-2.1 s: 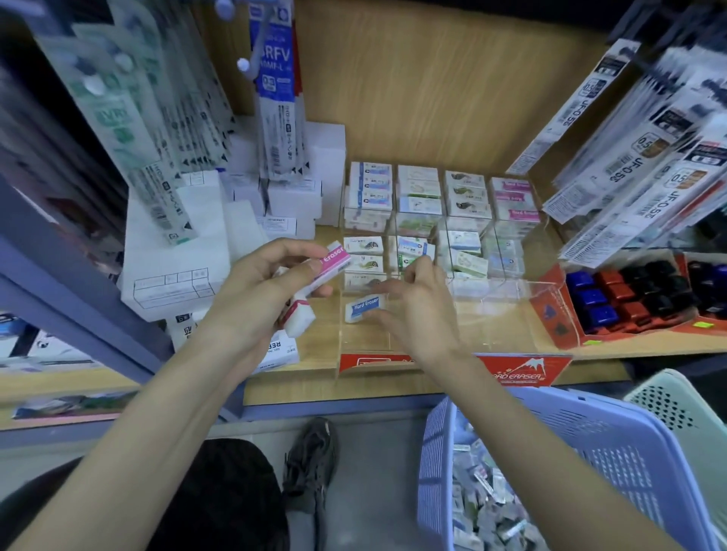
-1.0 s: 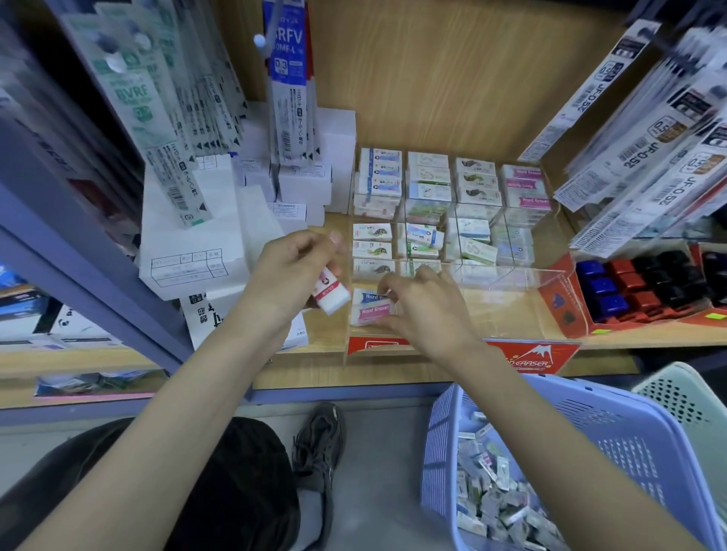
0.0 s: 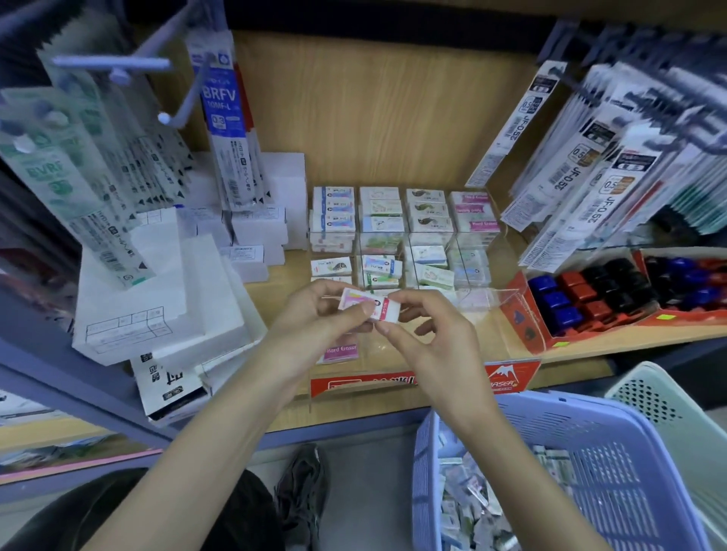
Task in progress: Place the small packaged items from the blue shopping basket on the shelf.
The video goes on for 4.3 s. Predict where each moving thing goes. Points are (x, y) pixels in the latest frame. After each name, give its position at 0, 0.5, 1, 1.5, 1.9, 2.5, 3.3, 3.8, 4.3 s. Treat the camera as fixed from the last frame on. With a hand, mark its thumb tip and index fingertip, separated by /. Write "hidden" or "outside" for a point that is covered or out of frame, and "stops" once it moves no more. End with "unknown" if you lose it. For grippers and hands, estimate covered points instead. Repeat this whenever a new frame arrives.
white eraser with red band: (370, 304) (386, 306) (378, 284) (378, 274) stops
white eraser with pale print: hidden hidden hidden hidden hidden hidden hidden (530, 500) (616, 480)
white eraser with green picture: hidden hidden hidden hidden hidden hidden hidden (503, 485) (567, 458)
left hand: (371, 306)/(365, 289) (394, 283)/(385, 268) (360, 258)/(361, 248) (349, 255)/(363, 249) (435, 343)/(443, 343) (477, 548)/(483, 487) (485, 503)/(471, 483) (498, 472)/(483, 472) (557, 443)/(540, 446)
right hand: (377, 321)/(385, 301) (394, 306)/(388, 284) (382, 283)/(392, 271) (413, 291)/(412, 289) (478, 319)/(464, 302) outside/(525, 519) (500, 517)/(499, 511) (536, 514)/(530, 496) (619, 504)/(618, 472)

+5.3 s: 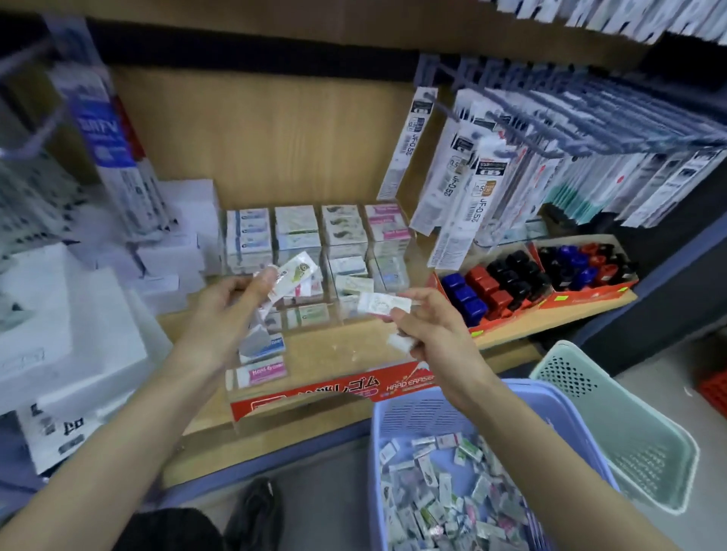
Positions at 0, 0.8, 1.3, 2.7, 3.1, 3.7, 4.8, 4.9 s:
white eraser with pale print: (384, 304) (365, 288) (355, 288) (354, 277) stops
white eraser with dark picture: (401, 341) hidden hidden (361, 303) (270, 274) (255, 283) hidden hidden
white eraser with green picture: (292, 276) (313, 223) (313, 224) (271, 217) (208, 213) (186, 206) (267, 242) (270, 228)
white and pink eraser: hidden hidden hidden hidden hidden (196, 220) (244, 257) (240, 255)
pale blue wrapped eraser: (254, 337) (279, 290) (280, 291) (245, 283) (189, 284) (177, 281) (220, 304) (213, 305)
left hand: (271, 264)/(276, 281) (292, 214)/(297, 242) (294, 214)/(300, 243) (249, 207)/(260, 231) (187, 204)/(206, 232) (163, 200)/(183, 228) (238, 228)/(267, 251) (224, 228)/(249, 248)
right hand: (392, 313)/(396, 300) (366, 276)/(380, 289) (359, 281)/(365, 268) (371, 290)/(368, 283) (270, 262)/(270, 259) (268, 270)/(260, 276) (274, 259)/(282, 232) (281, 251)/(291, 227)

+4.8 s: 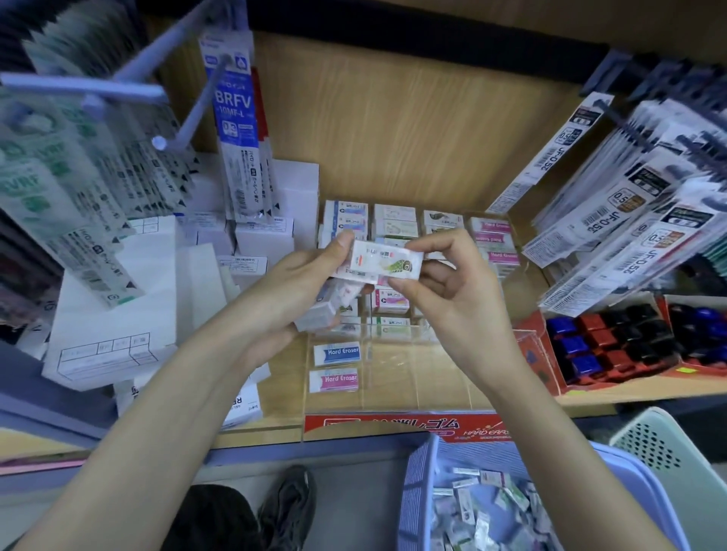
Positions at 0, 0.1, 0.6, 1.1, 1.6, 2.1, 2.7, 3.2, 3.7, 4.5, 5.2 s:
white eraser with green picture: (387, 261) (395, 247) (334, 290) (333, 304) (338, 301) (344, 299) stops
white and pink eraser: (356, 272) (350, 267) (308, 235) (313, 239) (357, 280) (426, 363) (387, 333) (385, 317) (393, 327) stops
white and pink eraser: hidden hidden hidden hidden hidden (358, 249) (342, 252) (357, 262) (381, 283) (408, 287) (393, 280)
pale blue wrapped eraser: (318, 315) (310, 313) (286, 288) (288, 292) (315, 312) (320, 313) (305, 315) (317, 323) (329, 329) (320, 319) (366, 279)
left hand: (354, 237)/(375, 263) (337, 232)/(355, 255) (283, 203)/(299, 229) (291, 205)/(307, 232) (344, 232)/(351, 256) (382, 264)/(373, 263) (352, 255)/(338, 250) (367, 268)/(354, 258) (378, 265)/(391, 290) (352, 253)/(360, 267) (363, 276)/(360, 252)
right hand: (387, 279)/(408, 255) (395, 271)/(418, 249) (344, 293)/(347, 278) (342, 301)/(347, 285) (346, 299)/(359, 254) (425, 370)/(431, 355) (396, 336)/(398, 322) (387, 309)/(390, 303) (413, 275)/(401, 245) (419, 291)/(422, 274) (403, 271)/(394, 256)

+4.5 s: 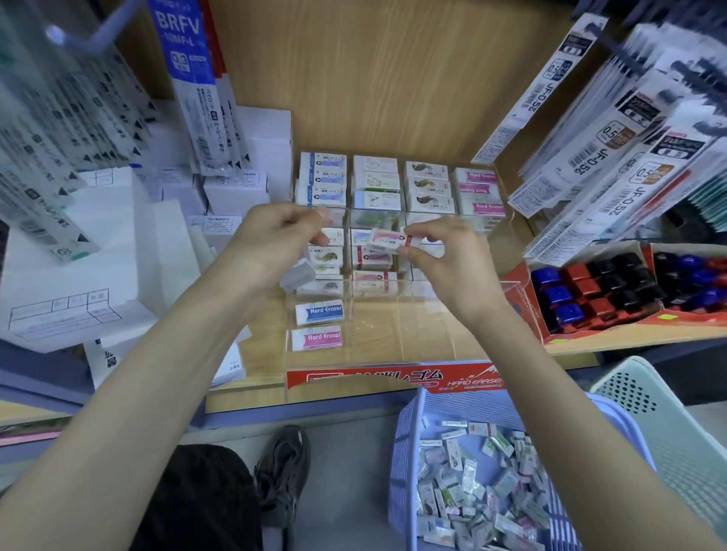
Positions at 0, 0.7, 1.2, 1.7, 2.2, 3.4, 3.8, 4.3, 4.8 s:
white and pink eraser: (390, 241) (374, 235) stops
pale blue wrapped eraser: (296, 274) (344, 231) (413, 282) (490, 260) (484, 259) hidden hidden hidden hidden
bunch of small wrapped erasers: hidden hidden hidden hidden hidden hidden hidden (438, 515) (461, 497)
left hand: (327, 202)/(336, 219) (340, 227)/(337, 203) (412, 278)/(411, 256) (423, 287)/(405, 231) (430, 306)/(411, 241) (455, 541)/(456, 499) (445, 537)/(448, 481) (451, 538)/(445, 499) (472, 492)/(468, 487)
right hand: (400, 244)/(404, 227) (382, 220)/(372, 206) (408, 295)/(414, 265) (496, 272)/(492, 262) (491, 274)/(477, 270) (483, 542)/(472, 498) (472, 540)/(469, 502) (474, 535)/(463, 510) (506, 500)/(504, 482)

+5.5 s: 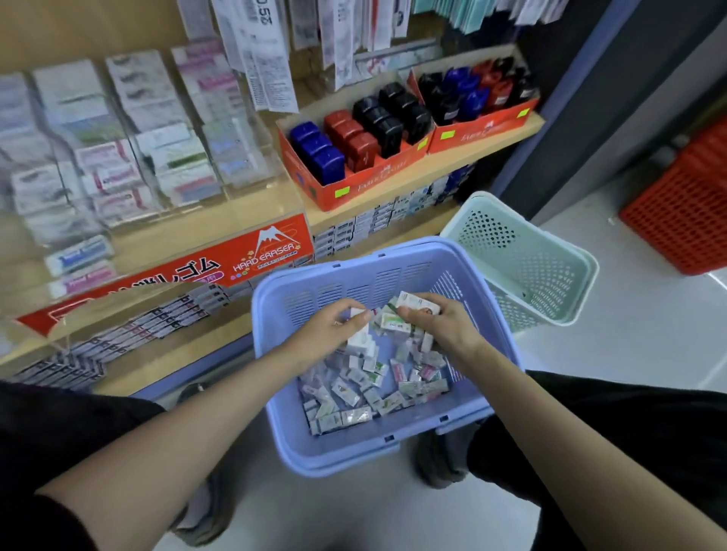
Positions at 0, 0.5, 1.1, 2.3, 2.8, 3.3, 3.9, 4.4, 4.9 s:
white eraser with orange picture: (418, 304) (399, 232) (227, 154) (187, 161) (140, 141) (73, 153) (49, 211) stops
white eraser with pale green picture: hidden (420, 279) (259, 218) (216, 217) (195, 197) hidden hidden (48, 133) (60, 153)
white eraser with green band: (394, 323) (373, 262) (208, 199) (106, 180) (51, 114) outside outside outside outside
bunch of small wrapped erasers: (360, 332) (343, 274) (172, 218) (82, 199) (33, 154) outside outside outside outside
left hand: (371, 312)/(372, 314) (368, 254)/(364, 255) (184, 183)/(205, 175) (88, 169)/(105, 185) (25, 126)/(46, 138) outside outside outside outside
right hand: (398, 314)/(398, 307) (374, 241)/(367, 227) (191, 170)/(187, 150) (161, 168)/(159, 151) (141, 151)/(139, 132) (70, 165)/(77, 143) (28, 137)/(5, 139) (9, 141)/outside (33, 166)/(22, 122)

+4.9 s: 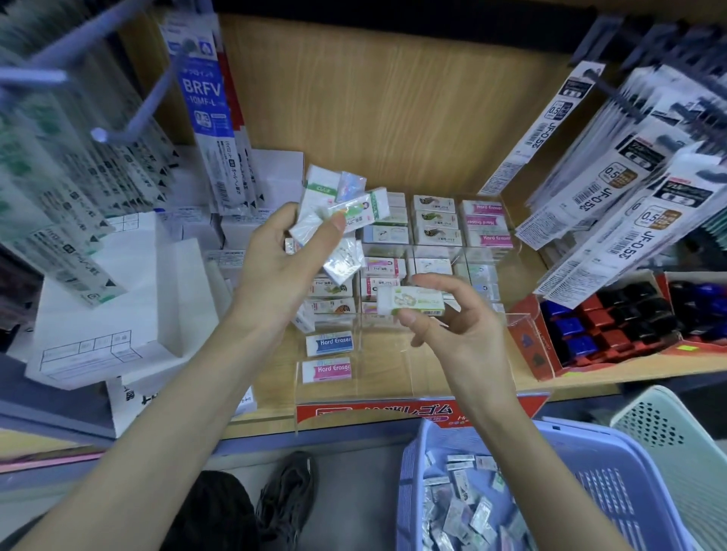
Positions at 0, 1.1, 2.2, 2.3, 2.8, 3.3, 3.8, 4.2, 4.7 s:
white eraser with pale green picture: (410, 300) (438, 266) (445, 264) stops
white eraser with green band: (359, 210) (389, 221) (382, 278) (381, 275) (379, 290) (373, 287) hidden hidden hidden
shiny light blue eraser: (350, 189) (380, 198) (326, 194) (326, 194) (346, 208) (349, 211) (427, 264) (496, 262) hidden
bunch of small wrapped erasers: (328, 239) (355, 245) (308, 233) (309, 232) (326, 243) (329, 246) (376, 277) (393, 268) (401, 264)
left hand: (341, 213)/(342, 213) (368, 223)/(371, 218) (315, 211)/(313, 223) (318, 210)/(316, 222) (337, 223)/(341, 230) (341, 225)/(343, 231) (394, 266)/(394, 277) (411, 249)/(409, 259) (417, 243)/(415, 255)
right hand: (397, 311)/(413, 282) (441, 267)/(450, 248) (392, 278)/(390, 259) (390, 273)/(397, 253) (398, 284)/(406, 274) (385, 286)/(386, 292) (436, 254)/(440, 234) (494, 256)/(505, 252) (498, 266)/(487, 244)

